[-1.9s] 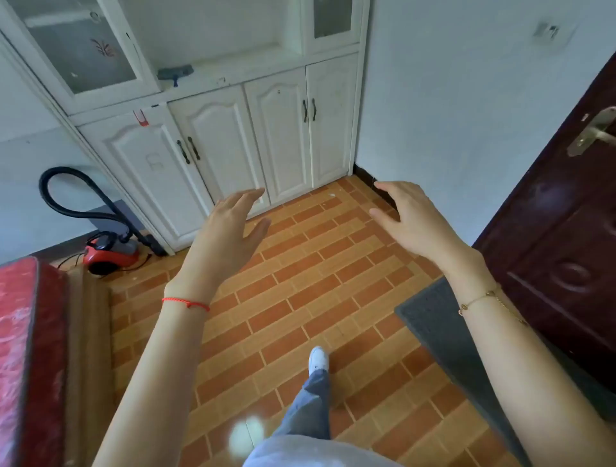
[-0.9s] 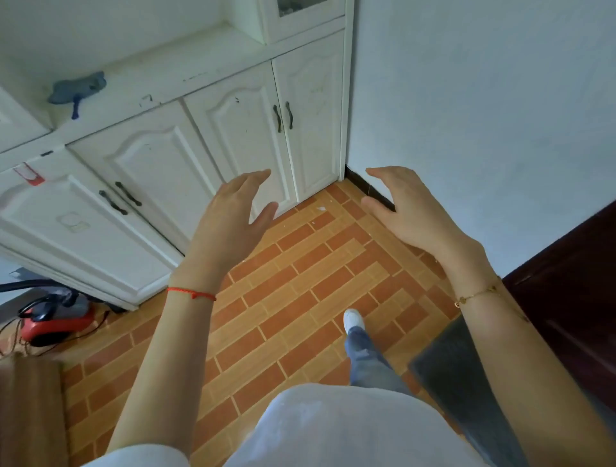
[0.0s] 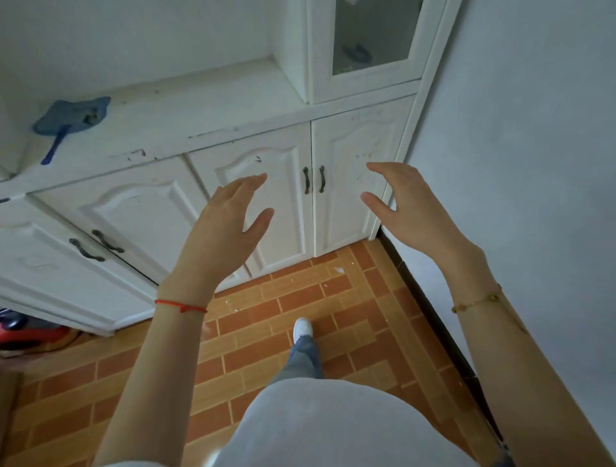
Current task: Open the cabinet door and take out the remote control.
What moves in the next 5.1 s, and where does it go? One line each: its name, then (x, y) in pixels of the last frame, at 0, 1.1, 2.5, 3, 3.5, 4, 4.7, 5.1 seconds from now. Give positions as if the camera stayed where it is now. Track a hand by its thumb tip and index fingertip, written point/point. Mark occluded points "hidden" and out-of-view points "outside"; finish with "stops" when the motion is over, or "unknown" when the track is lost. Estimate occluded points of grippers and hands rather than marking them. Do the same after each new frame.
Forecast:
white glass-paneled cabinet door: (377, 39) (377, 39) (377, 39) outside outside outside outside outside
left hand: (269, 210)/(262, 175) (264, 92)/(261, 71) outside outside outside outside outside outside
right hand: (366, 192)/(370, 163) (320, 83)/(326, 65) outside outside outside outside outside outside

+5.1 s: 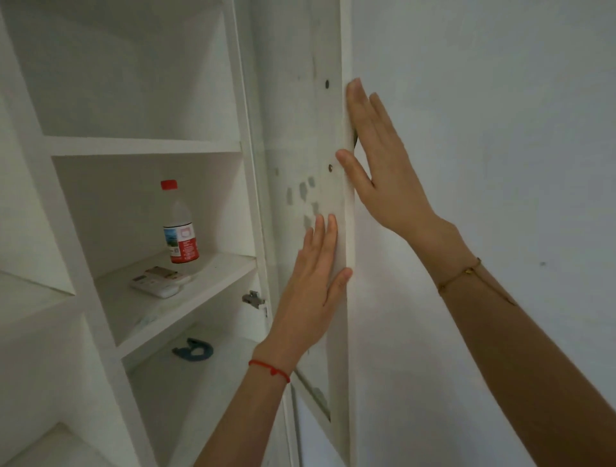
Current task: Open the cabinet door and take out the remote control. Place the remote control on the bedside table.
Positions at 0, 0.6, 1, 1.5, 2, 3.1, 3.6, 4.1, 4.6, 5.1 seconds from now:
white glass-paneled cabinet door: (303, 193) (323, 177) (324, 175) (315, 179) (290, 212) stops
white remote with display screen: (154, 286) (154, 286) (154, 286) (154, 286) (154, 286) (154, 286) (156, 276) (155, 271) (178, 305) (247, 426)
white remote with colorful buttons: (167, 275) (167, 275) (167, 275) (167, 275) (167, 275) (167, 275) (168, 269) (172, 263) (200, 291) (251, 398)
left hand: (351, 264)/(330, 217) (390, 244)/(380, 207) (398, 233)/(389, 202) (399, 236)/(389, 203) (349, 241)/(331, 213) (158, 273)/(138, 287) (163, 275)/(155, 294) (161, 273)/(144, 274) (192, 310)/(162, 314) (266, 427)/(229, 441)
right hand: (344, 144)/(360, 90) (402, 143)/(413, 103) (411, 144)/(420, 111) (411, 147)/(419, 111) (349, 189)/(344, 159) (173, 262)/(187, 268) (164, 273)/(179, 270) (173, 272)/(172, 272) (208, 305)/(202, 303) (276, 412)/(258, 405)

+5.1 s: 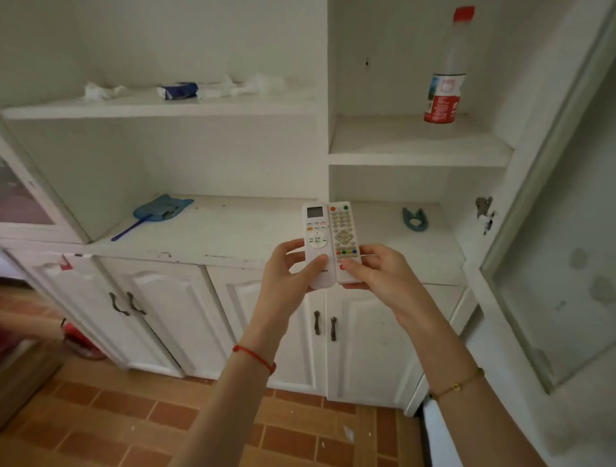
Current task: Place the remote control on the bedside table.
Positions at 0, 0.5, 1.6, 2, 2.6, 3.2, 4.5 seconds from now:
white remote with display screen: (318, 245) (243, 328) outside outside hidden hidden hidden
white remote with colorful buttons: (345, 242) (276, 318) outside outside hidden hidden hidden
left hand: (324, 257)/(308, 243) (253, 340)/(237, 322) outside outside unknown
right hand: (342, 262)/(347, 252) (274, 343)/(282, 327) outside outside unknown

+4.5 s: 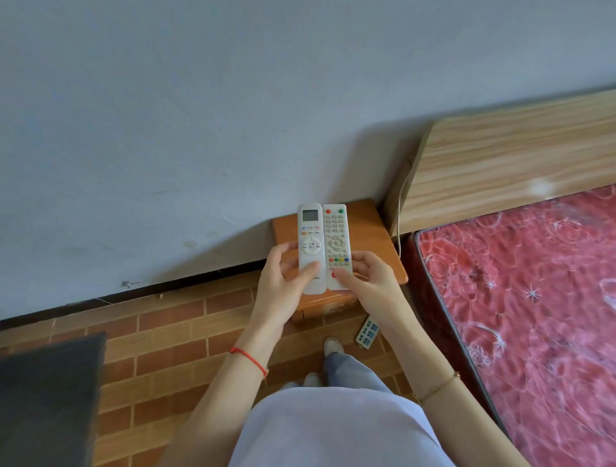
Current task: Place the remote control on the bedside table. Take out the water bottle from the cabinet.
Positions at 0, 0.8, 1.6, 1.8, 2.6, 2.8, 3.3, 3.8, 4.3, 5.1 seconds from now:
white remote with display screen: (311, 247) (307, 221) (304, 248) (304, 250) (303, 249) (303, 249) (303, 249) (303, 249) (303, 249) hidden
white remote with colorful buttons: (337, 246) (320, 220) (314, 246) (314, 247) (314, 247) (314, 247) (314, 247) (314, 247) (314, 247) hidden
left hand: (318, 261)/(300, 241) (313, 231)/(301, 225) (309, 256)/(300, 255) (307, 257)/(299, 256) (302, 261)/(292, 255) (294, 250)/(287, 243) (279, 238)/(268, 220) (244, 269)/(225, 249) (109, 439)/(70, 432) unknown
right hand: (335, 267)/(341, 256) (321, 237)/(324, 233) (317, 260)/(322, 254) (318, 262)/(321, 256) (321, 254)/(326, 246) (326, 241)/(330, 231) (333, 213)/(333, 197) (308, 231)/(302, 207) (178, 318)/(156, 295) outside

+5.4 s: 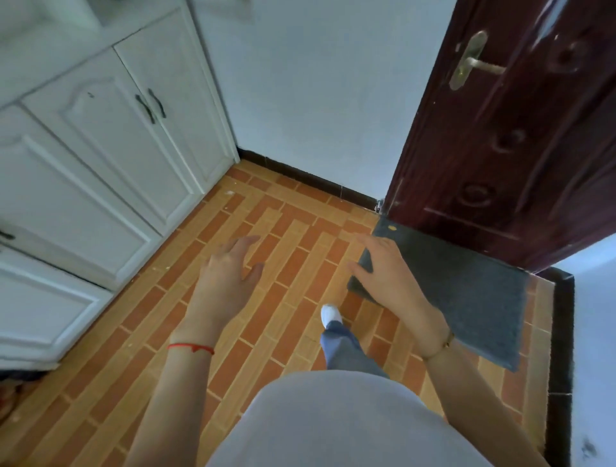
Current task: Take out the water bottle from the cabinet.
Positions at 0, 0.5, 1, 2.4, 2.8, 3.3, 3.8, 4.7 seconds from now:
left hand: (262, 264)/(258, 237) (244, 138)/(235, 122) (208, 98)/(199, 87) outside outside outside outside outside
right hand: (349, 261)/(355, 233) (304, 122)/(304, 103) (253, 86)/(252, 76) outside outside outside outside outside

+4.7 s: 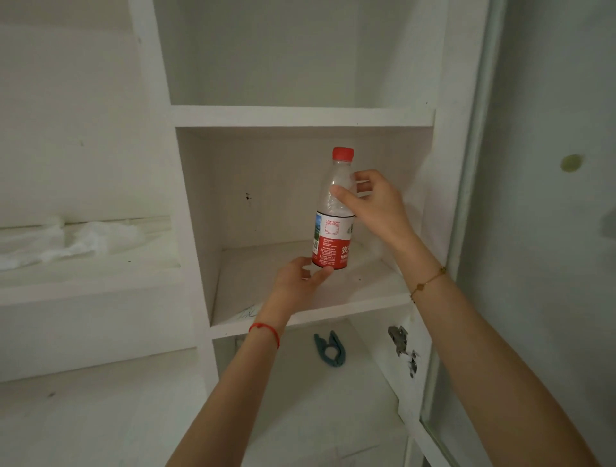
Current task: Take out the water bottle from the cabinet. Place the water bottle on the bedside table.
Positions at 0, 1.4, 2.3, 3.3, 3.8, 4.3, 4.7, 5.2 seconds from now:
water bottle with red cap: (335, 214) (232, 396) outside hidden hidden hidden hidden hidden
left hand: (333, 267)/(313, 258) outside/(239, 451) outside unknown
right hand: (333, 185)/(350, 175) (231, 368)/(240, 336) outside unknown

